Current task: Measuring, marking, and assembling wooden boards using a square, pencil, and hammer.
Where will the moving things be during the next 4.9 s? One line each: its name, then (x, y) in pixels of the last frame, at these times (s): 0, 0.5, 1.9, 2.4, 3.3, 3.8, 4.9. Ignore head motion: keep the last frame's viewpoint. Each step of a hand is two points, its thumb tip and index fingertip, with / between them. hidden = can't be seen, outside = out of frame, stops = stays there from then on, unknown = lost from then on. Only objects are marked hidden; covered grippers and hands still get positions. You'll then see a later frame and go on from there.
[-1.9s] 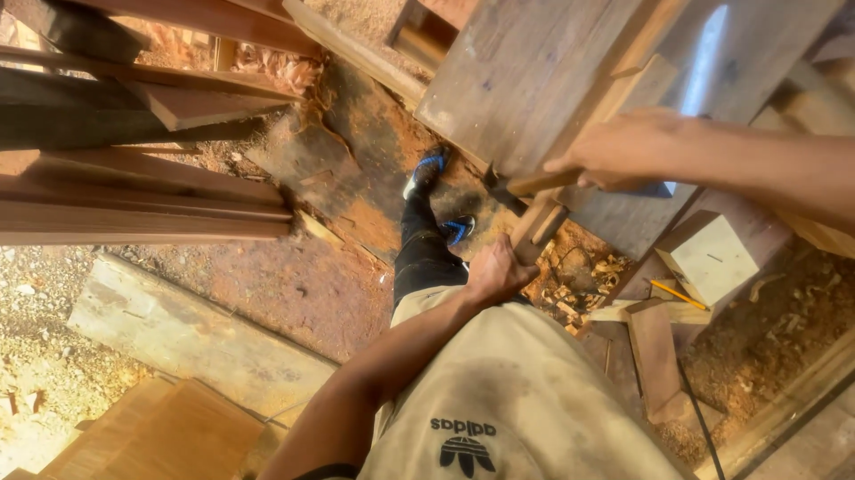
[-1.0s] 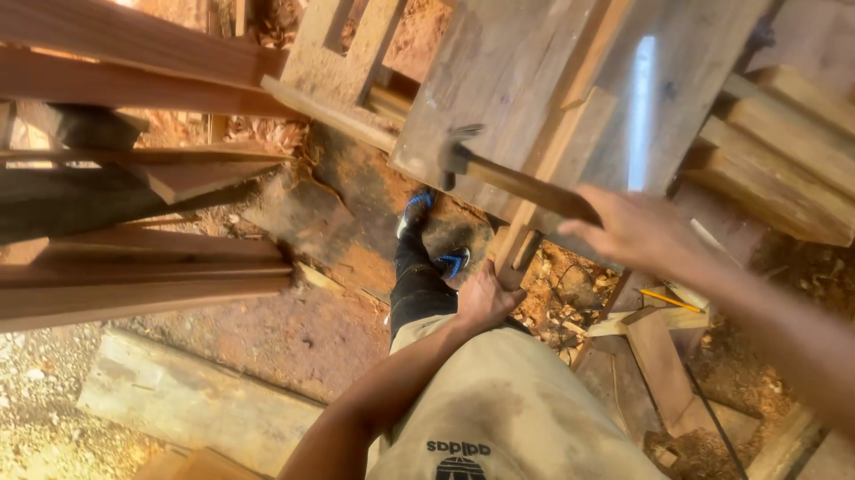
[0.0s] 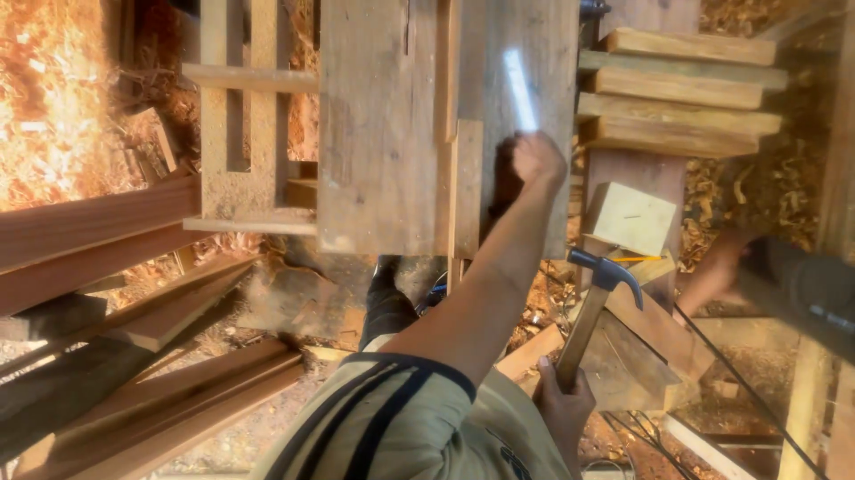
claw hammer: (589, 313) (566, 276) (589, 245) (561, 265) (534, 264) (536, 249) (527, 261)
metal try square: (525, 113) (605, 39) (285, 30) outside outside outside outside
left hand: (542, 153)/(545, 155) (598, 94)/(601, 47) (279, 35)/(285, 34) outside outside outside outside
right hand: (542, 360)/(543, 383) (523, 322)/(518, 343) (581, 288)/(594, 285) (532, 311)/(538, 310) (513, 307)/(510, 314) (506, 294)/(503, 304) (504, 304)/(523, 311)

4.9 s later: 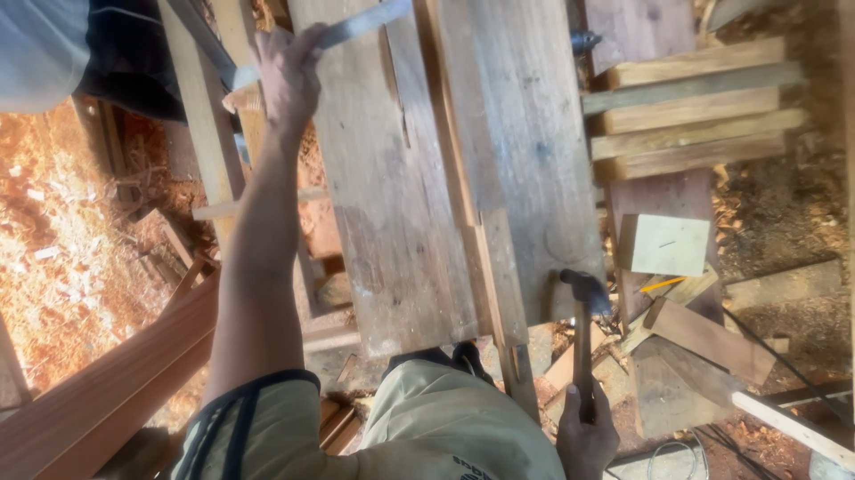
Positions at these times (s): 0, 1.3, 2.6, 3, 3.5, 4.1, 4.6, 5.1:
claw hammer: (583, 333) (555, 300) (552, 292) stops
metal try square: (318, 39) outside (341, 76) (345, 75) (347, 70) (346, 69) (347, 56) outside
left hand: (316, 36)/(322, 23) outside (355, 96)/(367, 92) (359, 97)/(368, 90) (358, 95)/(368, 90) (358, 96)/(368, 89) (351, 88)/(363, 84) outside
right hand: (573, 388)/(590, 385) (553, 352)/(575, 343) (548, 344)/(557, 340) (548, 342)/(556, 338) (547, 340)/(556, 338) (547, 339)/(556, 337) (547, 339)/(558, 335) (546, 338)/(555, 343)

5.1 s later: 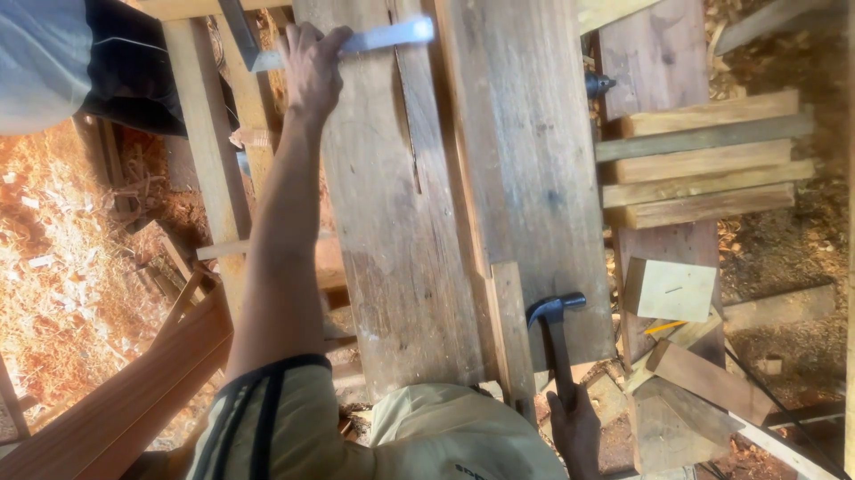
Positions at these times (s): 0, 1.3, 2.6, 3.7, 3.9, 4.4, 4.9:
metal try square: (334, 45) (312, 45) (703, 417) (699, 428) stops
short yellowish wooden board: (705, 208) (705, 208) (705, 208) (713, 238) (754, 334) (473, 445) (457, 292)
left hand: (328, 44)/(350, 33) (369, 24)/outside (548, 425)/(513, 408) (539, 405)/(513, 383) (565, 430)/(509, 387) outside/(444, 431) (449, 310)/(424, 291)
right hand: (551, 395)/(560, 398) (556, 398)/(566, 398) (671, 408)/(671, 429) (716, 235)/(706, 238) (730, 352)/(726, 347) outside/(491, 430) (450, 419)/(448, 404)

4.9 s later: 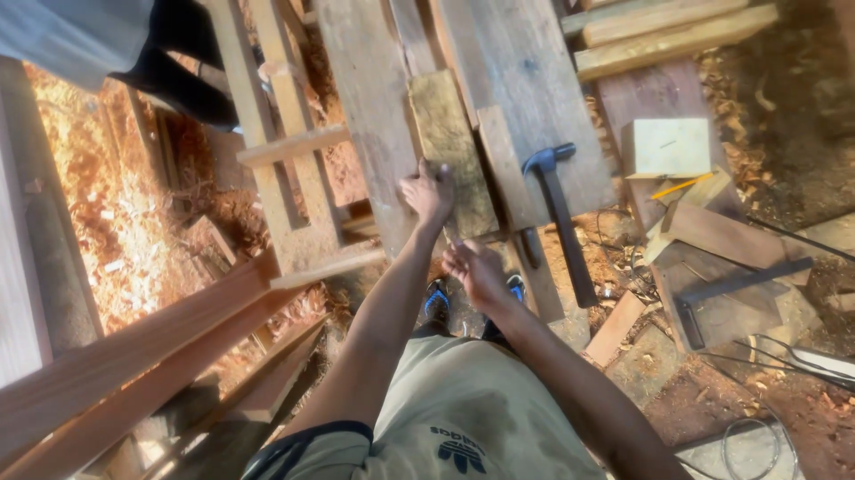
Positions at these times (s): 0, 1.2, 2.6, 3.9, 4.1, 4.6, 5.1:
short yellowish wooden board: (452, 153) (448, 149) (433, 153) (448, 147) (456, 149) (452, 144) (452, 141)
left hand: (446, 168)/(423, 160) (444, 167)/(433, 166) (428, 186)/(420, 170) (437, 161)/(429, 162) (441, 154)/(434, 161) (442, 171)/(437, 165) (430, 172)/(387, 160)
right hand: (454, 238)/(454, 242) (611, 245)/(603, 248) (540, 192)/(535, 203) (527, 268)/(526, 269) (536, 321)/(539, 331) (522, 259)/(507, 268) (535, 185)/(524, 198)

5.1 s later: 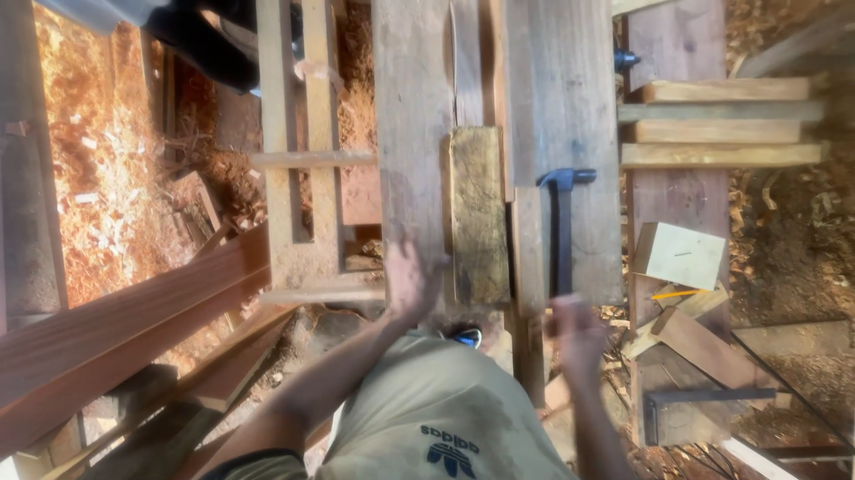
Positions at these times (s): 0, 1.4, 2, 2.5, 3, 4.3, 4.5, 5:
short yellowish wooden board: (478, 213) (478, 213) (477, 212) (478, 181) (477, 173) (478, 228) (467, 233) (439, 267)
left hand: (453, 255)/(412, 227) (411, 240)/(394, 245) (479, 229)/(452, 198) (477, 198)/(451, 168) (475, 183)/(450, 155) (508, 263)/(463, 217) (504, 277)/(459, 228) (467, 293)/(434, 266)
right hand: (556, 305)/(541, 311) (608, 245)/(607, 256) (486, 320)/(499, 265) (484, 279)/(496, 230) (482, 264)/(495, 216) (634, 348)/(647, 351) (632, 370)/(649, 377) (661, 394)/(679, 408)

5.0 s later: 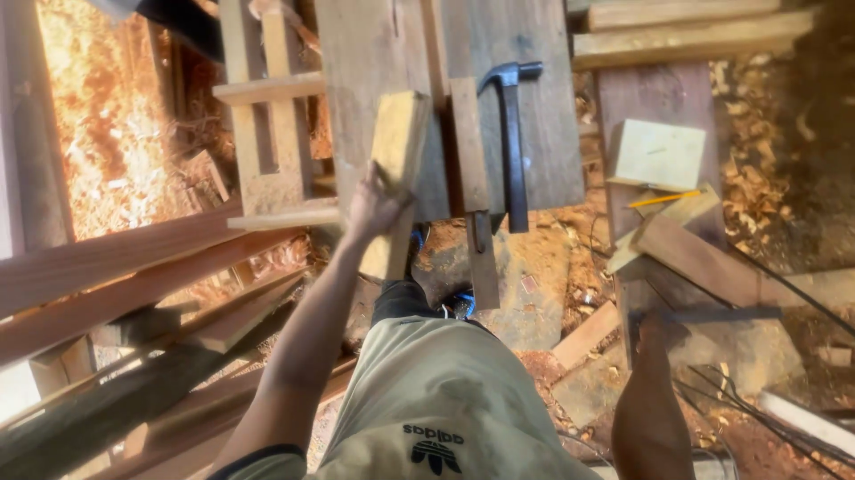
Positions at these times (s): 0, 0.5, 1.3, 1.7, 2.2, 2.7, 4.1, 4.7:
metal try square: (695, 316) (668, 372) (494, 190) (536, 220) (542, 184) (509, 125) (521, 145) (517, 142)
short yellowish wooden board: (394, 180) (368, 178) (349, 177) (428, 163) (436, 163) (430, 169) (439, 155) (436, 152)
left hand: (414, 194)/(378, 169) (371, 181)/(354, 159) (366, 177)/(313, 152) (428, 183)/(403, 133) (453, 173)/(428, 113) (455, 89)/(456, 77) (456, 75)/(460, 60) (459, 78)/(462, 64)
right hand: (653, 314)/(675, 329) (637, 363)/(612, 370) (501, 234)/(493, 240) (550, 238)/(553, 269) (556, 207)/(564, 238) (528, 134)/(536, 173) (540, 152)/(557, 183) (537, 153)/(553, 188)

